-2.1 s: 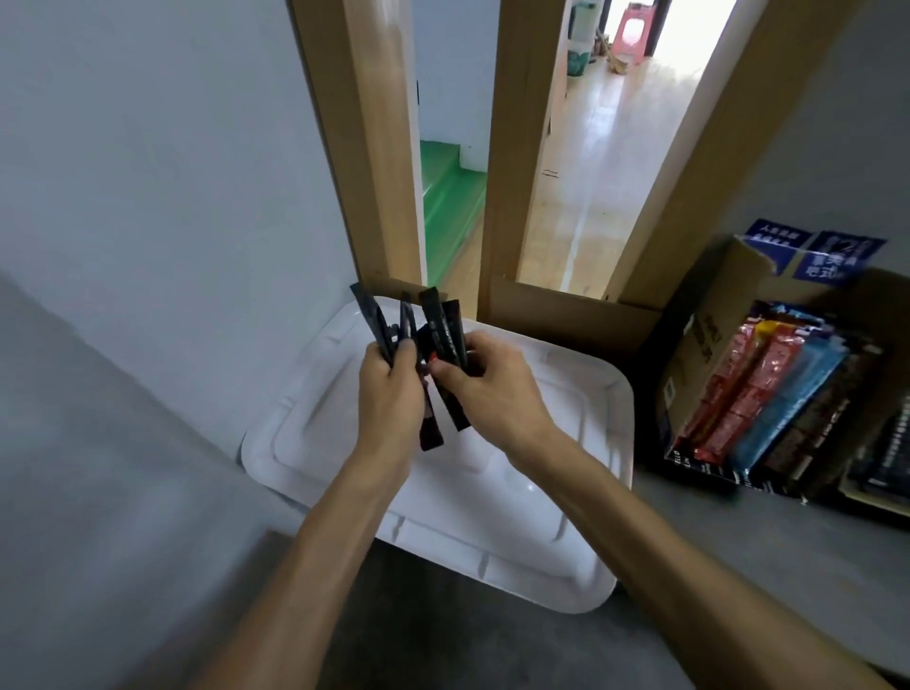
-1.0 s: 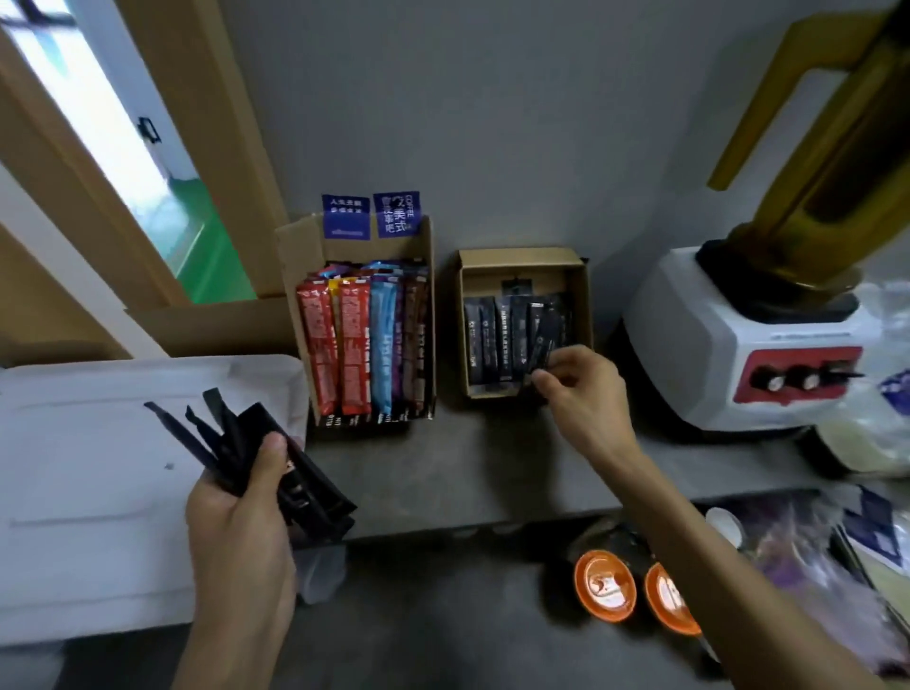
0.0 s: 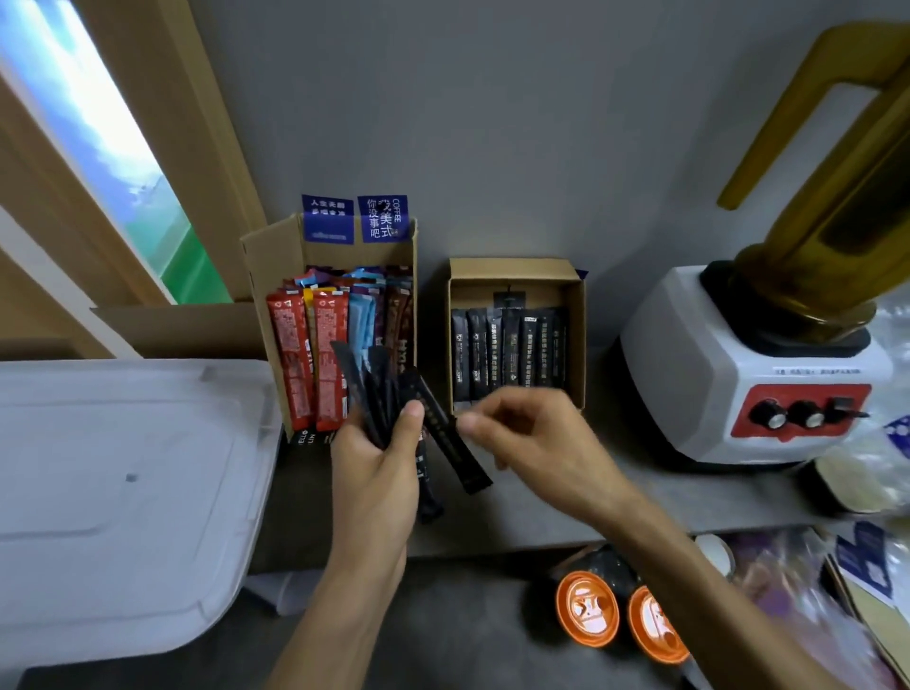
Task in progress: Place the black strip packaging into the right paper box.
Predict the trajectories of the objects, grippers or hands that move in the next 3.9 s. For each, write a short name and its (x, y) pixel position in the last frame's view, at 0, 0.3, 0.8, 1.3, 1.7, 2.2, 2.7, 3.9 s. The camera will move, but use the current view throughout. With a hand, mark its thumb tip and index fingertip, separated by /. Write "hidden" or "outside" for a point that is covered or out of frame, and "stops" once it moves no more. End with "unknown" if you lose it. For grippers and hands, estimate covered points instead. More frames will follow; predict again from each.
bunch of black stick packets: (391, 420) (412, 416) (418, 434) (402, 416) (409, 415) (366, 437) (354, 432) (334, 432)
black stick packet: (451, 438) (512, 370) (516, 344) (525, 353) (525, 353) hidden hidden hidden
black stick packet with red mark: hidden hidden (449, 472) (439, 454) (451, 457) (463, 359) stops
black stick packet with barcode: hidden hidden hidden hidden hidden (412, 474) (403, 453) (486, 355)
left hand: (418, 396)/(417, 372) (436, 389)/(440, 383) (431, 402)/(438, 398) (430, 386)/(431, 368) (446, 391)/(447, 374) (390, 412)/(403, 403) (370, 404)/(367, 379) (356, 404)/(361, 390)
right hand: (463, 418)/(465, 434) (512, 383)/(507, 390) (503, 354)/(505, 361) (466, 439)/(463, 443) (449, 461)/(453, 467) (466, 368)/(466, 378) (460, 375)/(470, 371) (485, 360)/(481, 360)

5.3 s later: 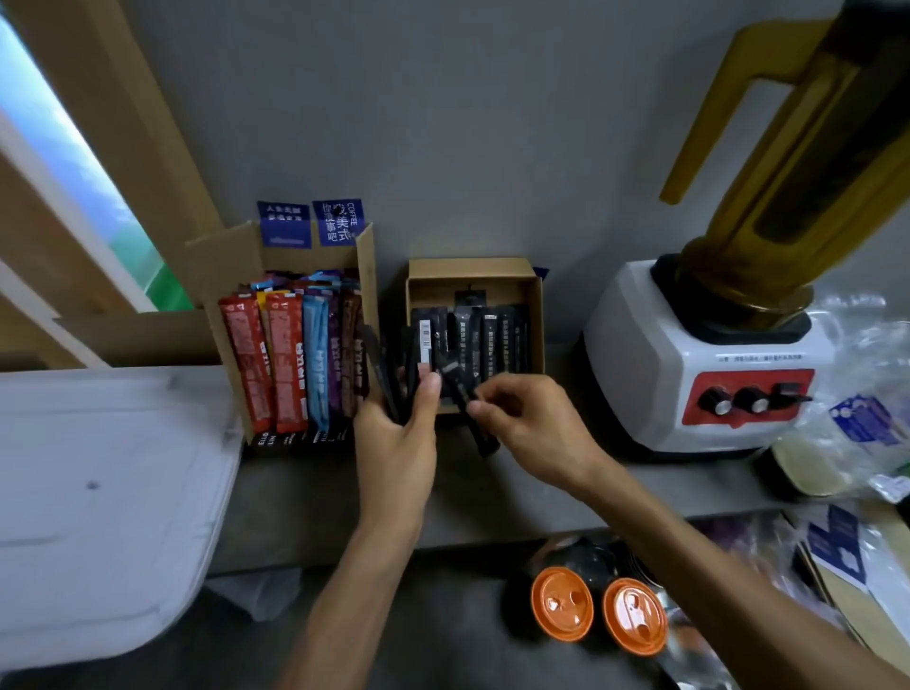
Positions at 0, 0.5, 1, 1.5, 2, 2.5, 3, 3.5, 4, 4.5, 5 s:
bunch of black stick packets: (395, 384) (398, 392) (416, 388) (412, 361) (478, 317) (470, 333) (460, 351) (449, 373) (437, 384) (426, 367) (431, 369)
black stick packet: (468, 405) (484, 351) (502, 340) (502, 340) hidden hidden hidden hidden hidden hidden hidden
black stick packet: hidden hidden (445, 404) (472, 390) (510, 291) (506, 334) (514, 373) (549, 357) (518, 346) (518, 348) (511, 346)
left hand: (441, 364)/(423, 357) (405, 389)/(423, 387) (434, 386)/(438, 383) (461, 360)/(465, 361) (506, 321)/(508, 295) (504, 370)/(500, 299) (513, 392)/(509, 395) (465, 376)/(477, 372) (456, 374)/(466, 392) (425, 371)/(457, 382) (430, 379)/(454, 383)
right hand: (472, 401)/(468, 410) (487, 344)/(487, 345) (481, 349)/(479, 359) (478, 413)/(480, 423) (543, 404)/(536, 406) (544, 391)/(550, 391) (525, 379)/(517, 382) (564, 333)/(560, 304) (518, 321)/(508, 314) (516, 324)/(518, 308) (507, 358)/(516, 339)

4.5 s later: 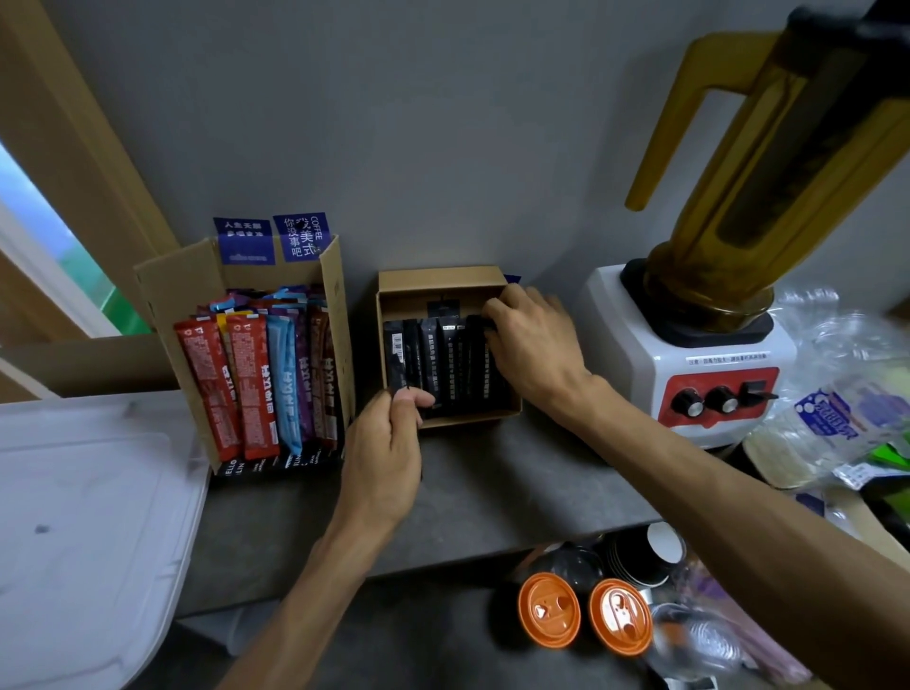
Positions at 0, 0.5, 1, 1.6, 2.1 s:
bunch of black stick packets: (400, 384) (404, 386) (458, 342) hidden hidden
left hand: (398, 389)/(432, 397) (404, 397)/(429, 398) (462, 339)/(454, 288) (486, 384)/(483, 325) (482, 388)/(492, 326)
right hand: (490, 334)/(491, 318) (482, 369)/(491, 349) (522, 386)/(523, 365) (522, 390)/(519, 377) (524, 380)/(514, 377)

